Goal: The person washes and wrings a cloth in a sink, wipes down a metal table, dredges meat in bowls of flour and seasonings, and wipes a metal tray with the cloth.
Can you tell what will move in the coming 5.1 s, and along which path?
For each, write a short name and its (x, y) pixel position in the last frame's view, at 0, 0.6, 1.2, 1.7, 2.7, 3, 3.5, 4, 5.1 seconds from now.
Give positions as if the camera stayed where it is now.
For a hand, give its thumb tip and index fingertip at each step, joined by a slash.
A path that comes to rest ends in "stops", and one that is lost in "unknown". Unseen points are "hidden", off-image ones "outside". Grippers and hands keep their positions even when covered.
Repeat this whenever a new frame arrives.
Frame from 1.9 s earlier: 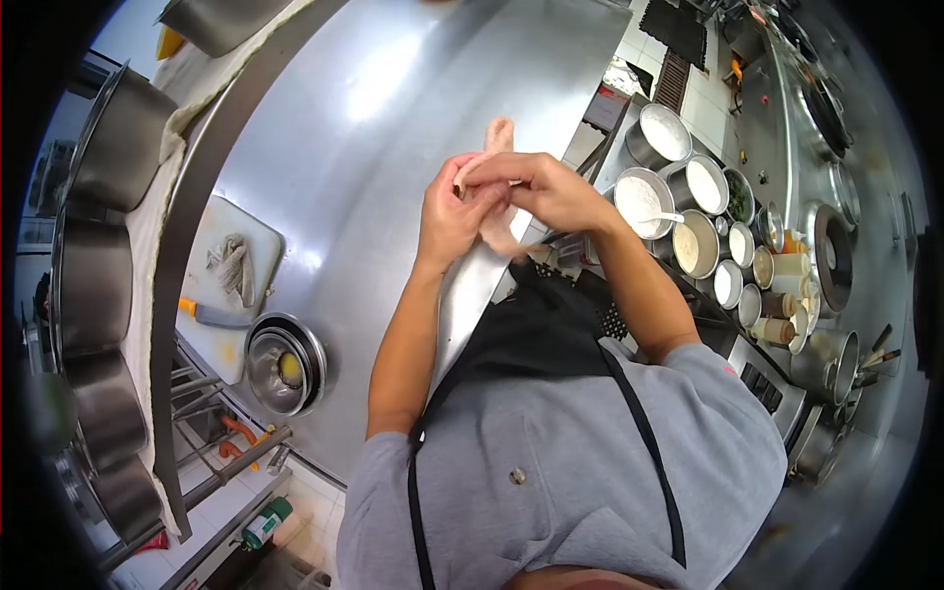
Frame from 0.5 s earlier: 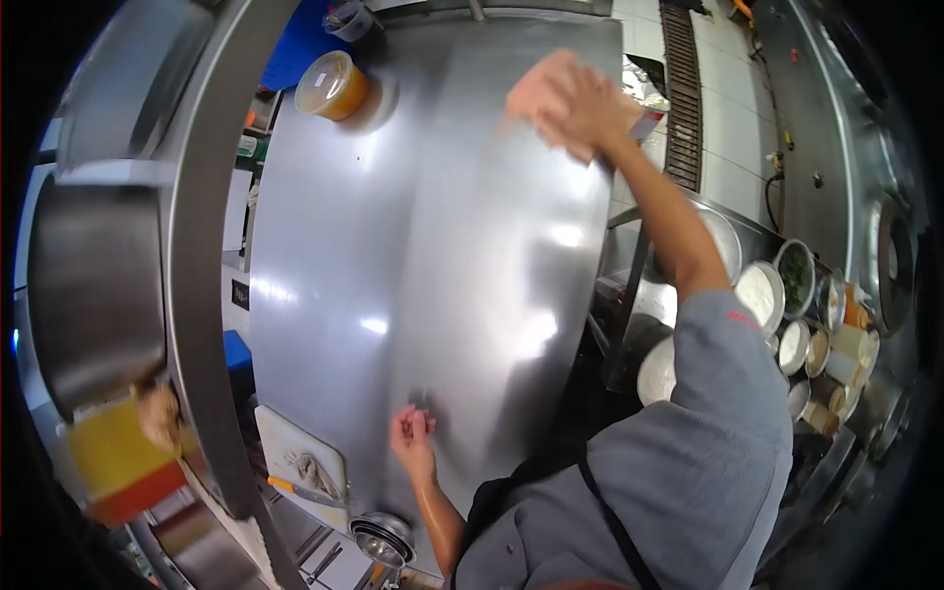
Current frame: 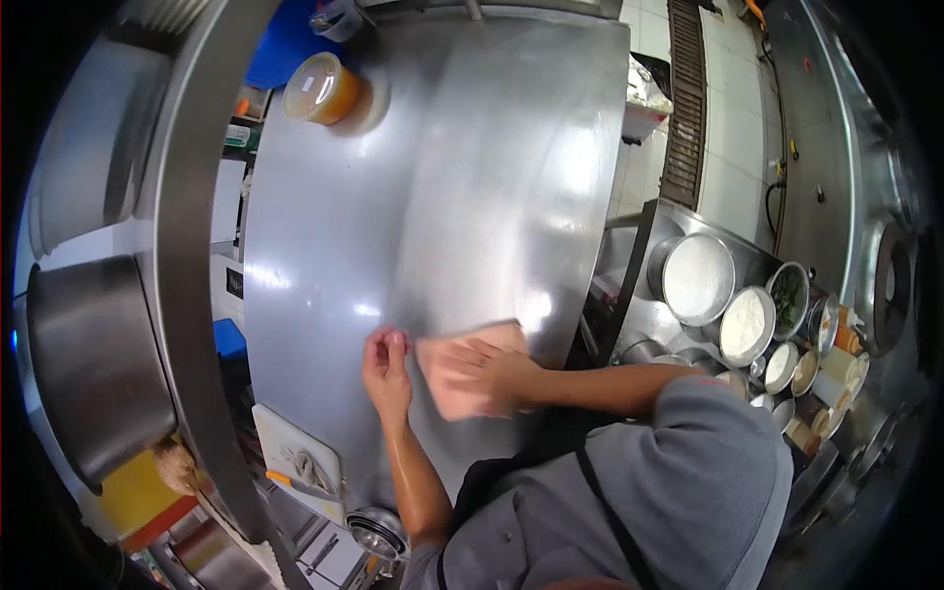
pink cloth: (469, 372) (509, 283) (369, 176) (495, 99) (440, 439) (575, 123) (541, 368) (516, 541) (659, 473)
left hand: (395, 340)/(393, 332) (395, 403)/(396, 396) (396, 418)/(399, 415) (394, 442)/(395, 436) (401, 434)/(399, 427) (408, 456)/(408, 449) (421, 493)/(419, 483) (495, 537)/(492, 521) (631, 409)/(627, 413)
right hand: (476, 386)/(449, 349) (515, 298)/(506, 259) (363, 193)/(356, 169) (476, 135)/(473, 110) (433, 427)/(427, 428) (557, 152)/(552, 122) (532, 371)/(574, 349) (512, 540)/(512, 531) (659, 466)/(660, 452)

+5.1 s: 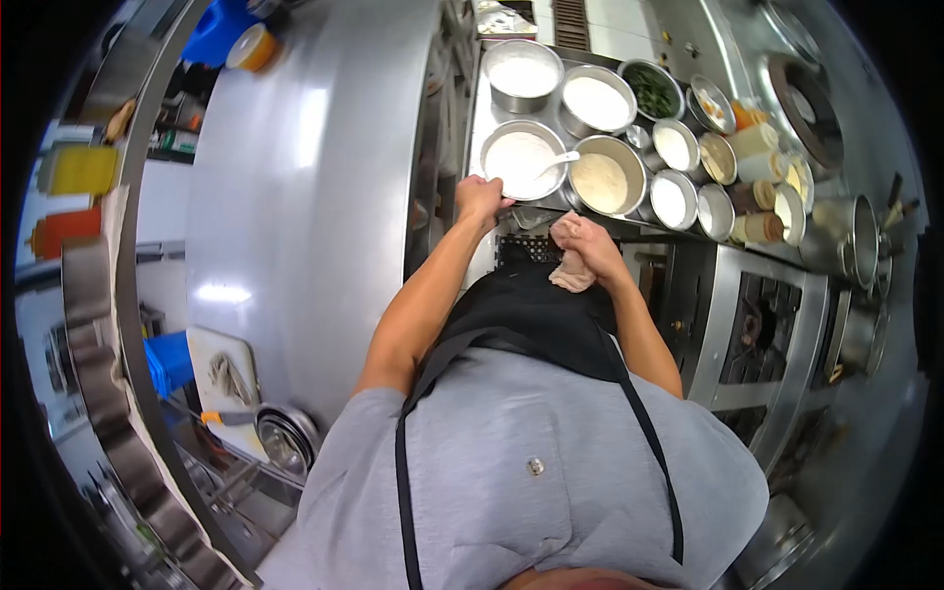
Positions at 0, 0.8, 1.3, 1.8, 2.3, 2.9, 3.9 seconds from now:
pink cloth: (571, 258) (550, 258) (552, 263) (481, 249) (468, 216) (341, 147) (407, 248)
steel pot of white powder with spoon: (524, 161) (363, 193) (369, 191) (369, 191) (369, 191) (365, 193) (295, 209)
white spoon: (555, 162) (555, 162) (360, 173) (328, 211) (333, 215) (268, 244) (268, 244)
left hand: (500, 181)/(495, 185) (332, 205)/(321, 204) (350, 166)/(348, 173) (456, 236)/(451, 207) (321, 201)/(315, 202) (329, 166)/(328, 163) (373, 225)/(365, 208)
right hand: (564, 243)/(559, 230) (535, 243)/(532, 232) (538, 248)/(538, 236) (474, 211)/(464, 204) (437, 179)/(432, 171) (333, 150)/(338, 147) (373, 210)/(370, 215)

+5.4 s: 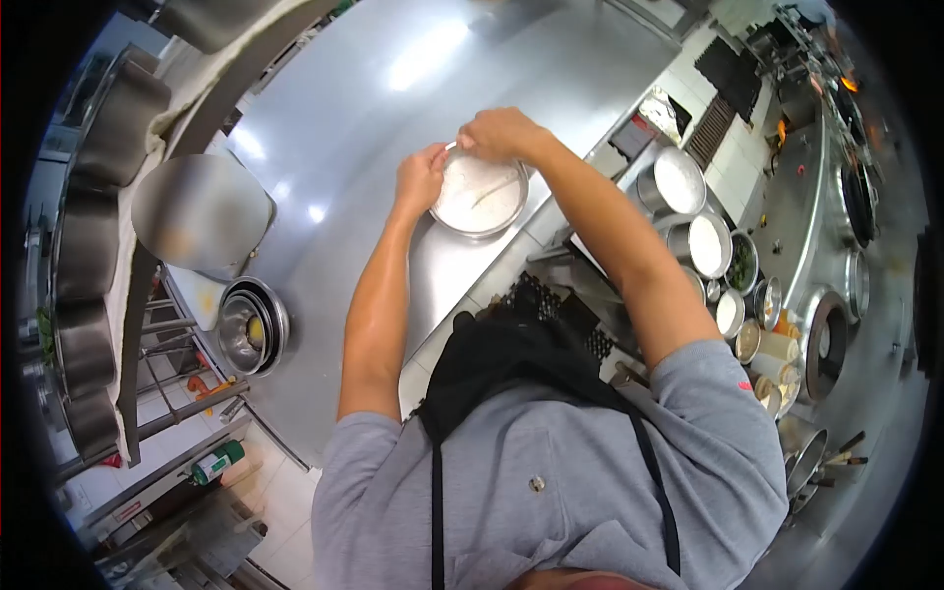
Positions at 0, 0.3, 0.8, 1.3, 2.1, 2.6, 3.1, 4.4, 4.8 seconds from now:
pink cloth: (469, 143) (541, 244) (463, 162) (525, 274) (518, 282) (482, 169) (470, 176) (508, 235) (474, 285)
steel pot of white powder with spoon: (479, 192) (481, 195) (468, 212) (468, 232) (462, 237) (455, 208) (465, 228) (472, 196) (476, 187)
left hand: (448, 152)/(448, 147) (441, 169)/(440, 168) (448, 167)/(449, 163) (425, 210)/(425, 212) (417, 212)/(415, 212) (416, 182)/(413, 178) (424, 185)/(416, 174) (423, 181)/(418, 189) (437, 229)/(429, 218)
right hand: (468, 145)/(473, 148) (524, 186)/(531, 194) (461, 158)/(467, 160) (515, 209)/(523, 217) (513, 214)/(517, 227) (481, 169)/(488, 177) (468, 174)/(472, 177) (509, 204)/(508, 214) (468, 274)/(463, 257)

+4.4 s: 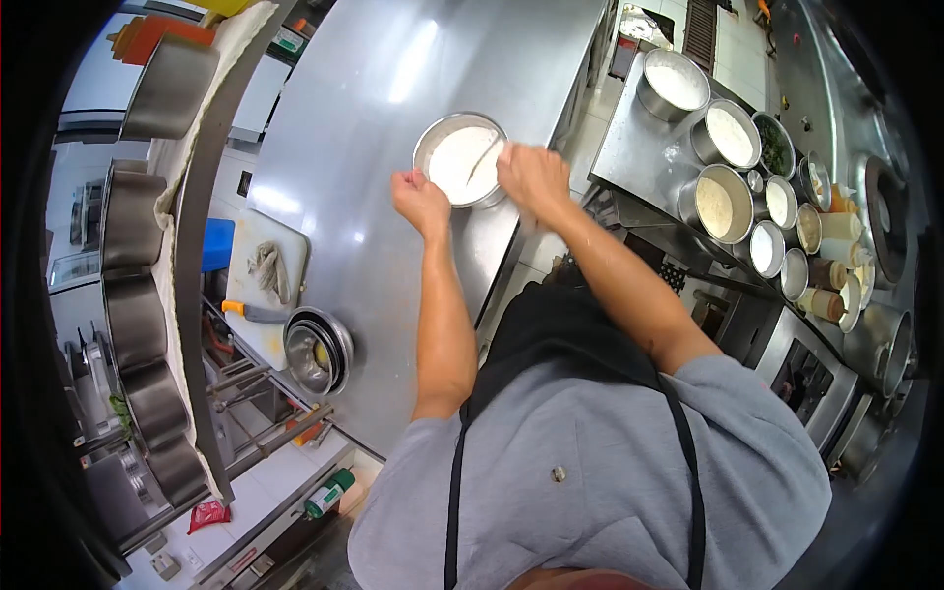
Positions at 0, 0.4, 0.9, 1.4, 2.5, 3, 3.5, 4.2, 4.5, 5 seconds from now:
pink cloth: (516, 184) (495, 242) (532, 181) (529, 146) (457, 148) (523, 156) (523, 163) (582, 254) (659, 285) (683, 276)
steel pot of white powder with spoon: (463, 159) (462, 150) (460, 151) (433, 151) (452, 202) (456, 191) (450, 185) (475, 67) outside outside
left hand: (420, 165)/(419, 175) (440, 200)/(432, 195) (425, 124)/(428, 117) (390, 150)/(385, 151) (427, 169)/(421, 166) (428, 160)/(424, 168) (422, 193)/(416, 199) (461, 76)/(461, 84) (630, 82)/(623, 89) (644, 87)/(642, 92)
right hand: (503, 154)/(510, 165) (482, 232)/(478, 219) (483, 188)/(480, 167) (504, 94)/(486, 96) (438, 130)/(429, 154) (503, 147)/(485, 139) (482, 127)/(467, 133) (580, 219)/(576, 224) (668, 258)/(659, 258) (700, 251)/(688, 252)

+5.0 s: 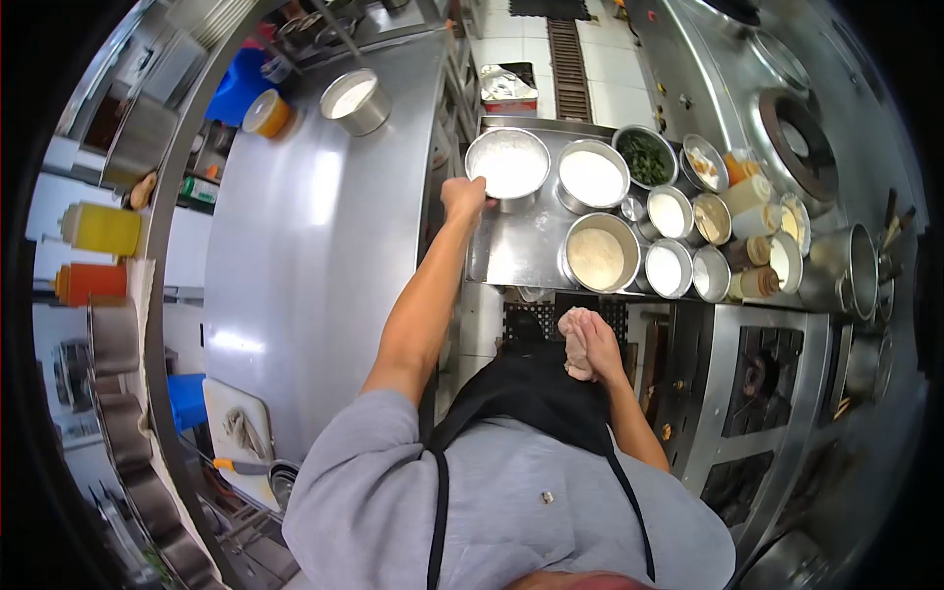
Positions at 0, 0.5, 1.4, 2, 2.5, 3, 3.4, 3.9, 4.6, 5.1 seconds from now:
pink cloth: (577, 345) (486, 310) (403, 346) (355, 303) (391, 331) (384, 332) (385, 332) (378, 320) (419, 393) (349, 311)
steel pot of white flour: (507, 167) (351, 331) (338, 344) (333, 348) (338, 360) (337, 351) (330, 359) (329, 343) (324, 345) (332, 334)
left hand: (480, 182)/(480, 188) (335, 362)/(338, 372) (308, 344)/(308, 345) (304, 340)/(304, 340) (318, 363)/(309, 364) (308, 345)/(307, 344) (304, 360)/(298, 361) (301, 337)/(301, 336) (414, 379)/(372, 367) (299, 318)/(292, 310)
right hand: (585, 315)/(576, 319) (466, 276)/(465, 284) (353, 325)/(370, 319) (310, 322)/(330, 311) (340, 328)/(361, 317) (338, 324)/(363, 315) (336, 326)/(361, 319) (329, 316)/(354, 310) (386, 359)/(385, 364) (333, 306)/(336, 303)

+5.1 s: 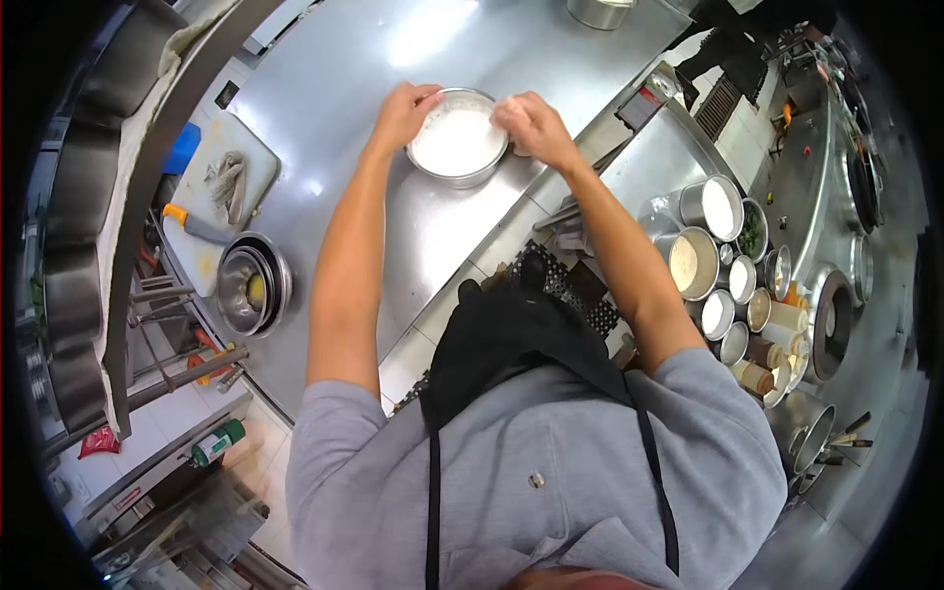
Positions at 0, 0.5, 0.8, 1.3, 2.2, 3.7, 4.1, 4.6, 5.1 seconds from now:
pink cloth: (513, 130) (486, 165) (493, 140) (472, 182) (480, 188) (501, 115) (502, 125) (477, 121) (562, 147)
steel pot of white flour: (457, 137) (439, 152) (441, 156) (433, 158) (437, 168) (435, 147) (439, 135) (445, 170) (493, 129)
left hand: (437, 97)/(430, 86) (392, 165)/(382, 173) (423, 119)/(418, 111) (390, 161)/(386, 165) (393, 179)/(392, 186) (429, 97)/(425, 90) (401, 114)/(398, 121) (419, 128)/(411, 130) (463, 98)/(461, 115)
right hand: (507, 112)/(503, 113) (470, 166)/(474, 159) (467, 127)/(467, 125) (457, 182)/(467, 177) (470, 182)/(478, 174) (519, 74)/(507, 72) (496, 127)/(493, 123) (466, 97)/(452, 105) (557, 142)/(556, 137)

